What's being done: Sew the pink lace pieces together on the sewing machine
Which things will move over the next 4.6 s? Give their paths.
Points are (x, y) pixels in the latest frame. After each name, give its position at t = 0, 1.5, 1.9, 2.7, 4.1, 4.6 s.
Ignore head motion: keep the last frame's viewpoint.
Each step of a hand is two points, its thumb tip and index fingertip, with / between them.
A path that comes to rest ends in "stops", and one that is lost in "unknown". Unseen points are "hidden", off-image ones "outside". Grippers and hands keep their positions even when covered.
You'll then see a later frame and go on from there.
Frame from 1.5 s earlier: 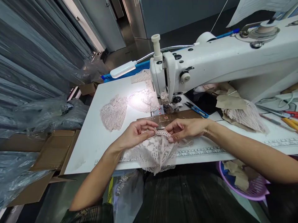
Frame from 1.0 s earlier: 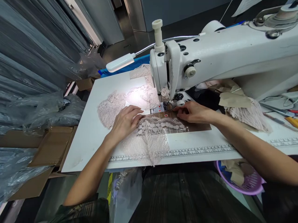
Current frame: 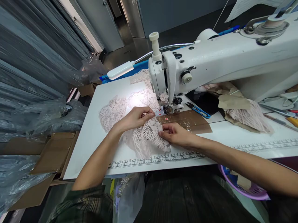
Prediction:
pink lace piece: (147, 135) (156, 132) (148, 125) stops
left hand: (156, 117)/(154, 121) (162, 139)/(162, 119) (161, 140)/(163, 138) (154, 129)/(155, 127) (162, 141)/(164, 138) (162, 141)/(164, 137)
right hand: (153, 136)/(159, 137) (169, 128)/(163, 122) (177, 118)/(169, 118) (171, 144)/(162, 144) (179, 124)/(167, 123) (176, 130)/(165, 130)

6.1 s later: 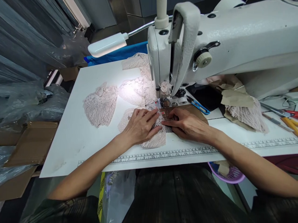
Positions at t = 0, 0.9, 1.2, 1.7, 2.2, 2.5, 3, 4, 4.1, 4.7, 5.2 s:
left hand: (160, 127)/(160, 117) (159, 119)/(161, 109) (159, 120)/(161, 109) (160, 121)/(160, 109) (159, 121)/(160, 109) (159, 121)/(161, 109) (160, 123)/(159, 110) (160, 126)/(158, 113) (160, 126)/(159, 113) (160, 124)/(160, 111) (159, 121)/(161, 109)
right hand: (171, 126)/(161, 125) (171, 121)/(161, 118) (171, 121)/(161, 117) (172, 121)/(160, 118) (171, 121)/(161, 118) (170, 121)/(161, 118) (169, 123)/(161, 119) (170, 123)/(161, 121) (170, 123)/(162, 121) (170, 122)/(162, 119) (169, 121)/(161, 117)

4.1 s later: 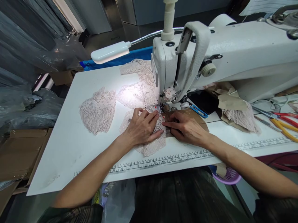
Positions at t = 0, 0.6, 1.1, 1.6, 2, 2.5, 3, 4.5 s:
pink lace piece: (147, 131) (148, 129) (148, 127) (148, 127) (146, 127) (146, 128) (146, 127) (147, 124)
left hand: (162, 131)/(159, 118) (161, 128)/(160, 116) (160, 126)/(162, 114) (160, 125)/(162, 114) (160, 127)/(161, 114) (161, 128)/(161, 115) (161, 127)/(161, 114) (161, 121)/(161, 112)
right hand: (172, 127)/(163, 125) (171, 126)/(163, 124) (170, 126)/(162, 122) (171, 125)/(163, 123) (171, 126)/(162, 122) (171, 127)/(161, 123) (170, 127)/(162, 122) (170, 122)/(162, 116)

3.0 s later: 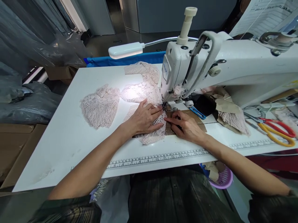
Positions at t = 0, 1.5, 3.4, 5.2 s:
left hand: (163, 125)/(164, 113) (163, 119)/(163, 111) (151, 106)/(155, 106) (150, 105)/(153, 106)

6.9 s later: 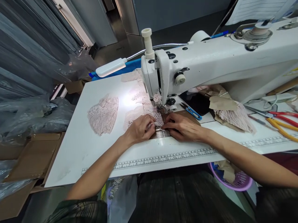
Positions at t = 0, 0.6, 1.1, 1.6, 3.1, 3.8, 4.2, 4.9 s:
pink lace piece: (143, 118) (143, 118) (143, 119) (143, 118) (140, 117) (140, 117) (140, 115) (139, 112)
left hand: (155, 126)/(154, 126) (157, 130)/(160, 130) (158, 131)/(160, 130) (158, 131)/(160, 131) (160, 134)/(160, 124) (159, 130)/(158, 119) (158, 129)/(158, 116) (158, 128)/(158, 114)
right hand: (170, 131)/(161, 130) (170, 133)/(161, 132) (170, 123)/(161, 119) (168, 124)/(160, 119) (166, 123)/(160, 116) (167, 122)/(160, 116) (168, 121)/(162, 115) (169, 114)/(173, 115)

